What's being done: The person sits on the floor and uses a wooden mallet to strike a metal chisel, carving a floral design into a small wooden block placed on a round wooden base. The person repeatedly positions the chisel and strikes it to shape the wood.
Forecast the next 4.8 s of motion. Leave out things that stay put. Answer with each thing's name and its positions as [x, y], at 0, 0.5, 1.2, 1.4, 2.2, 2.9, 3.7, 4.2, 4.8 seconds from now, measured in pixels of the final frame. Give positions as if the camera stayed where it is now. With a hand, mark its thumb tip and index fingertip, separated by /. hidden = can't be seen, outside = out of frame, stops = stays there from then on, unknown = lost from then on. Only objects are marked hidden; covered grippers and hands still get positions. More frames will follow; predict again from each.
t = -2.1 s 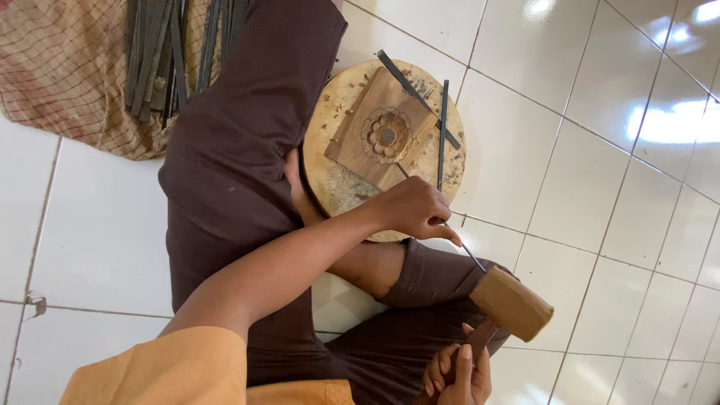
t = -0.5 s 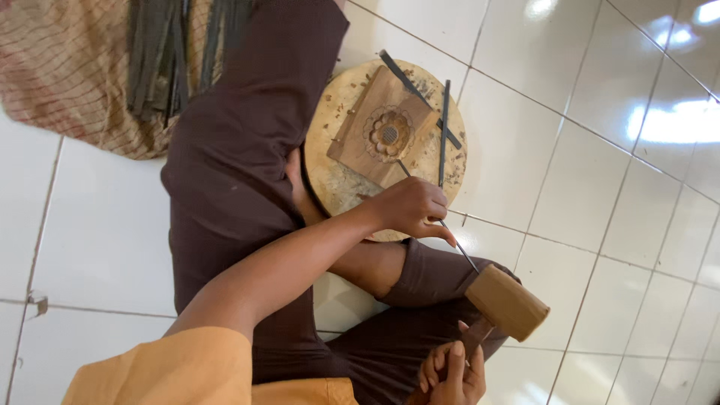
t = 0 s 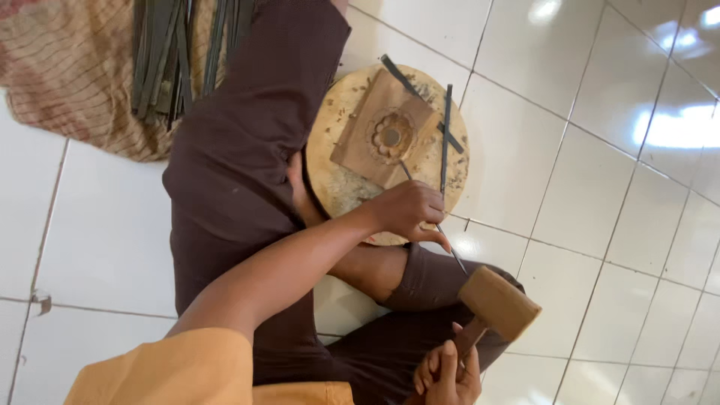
wooden mallet: [485, 318] [492, 317] [499, 319] [501, 317] [497, 313] [496, 313] [497, 307] stops
thin metal chisel: [434, 218] [433, 218] [443, 220] [443, 218] [441, 212] [439, 211] [451, 190] [442, 207] [446, 216]
left hand: [448, 251]/[420, 223] [447, 251]/[417, 222] [458, 251]/[427, 223] [459, 248]/[425, 222] [458, 243]/[421, 215] [453, 244]/[422, 214] [462, 206]/[448, 197] [452, 225]/[438, 214] [454, 231]/[448, 218]
right hand: [458, 348]/[463, 326] [462, 341]/[458, 322] [465, 346]/[469, 323] [469, 342]/[466, 319] [472, 341]/[470, 321] [463, 336]/[462, 316] [471, 332]/[469, 311] stops

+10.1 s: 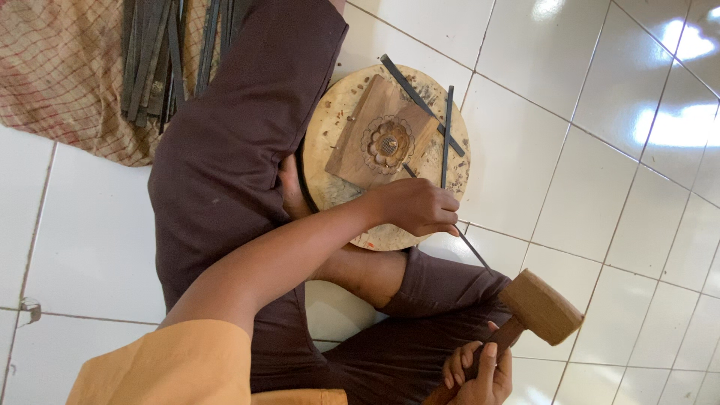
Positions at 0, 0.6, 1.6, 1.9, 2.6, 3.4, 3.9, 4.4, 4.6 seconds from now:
wooden mallet: [522, 321] [518, 317] [533, 324] [528, 320] [538, 326] [520, 321] [530, 324] stops
left hand: [456, 236]/[437, 220] [459, 235]/[444, 220] [457, 219]/[454, 215] [459, 225]/[455, 216] [457, 227]/[440, 215] [458, 233]/[441, 218] [461, 227]/[453, 215] [460, 225]/[458, 215] [461, 222]/[460, 216]

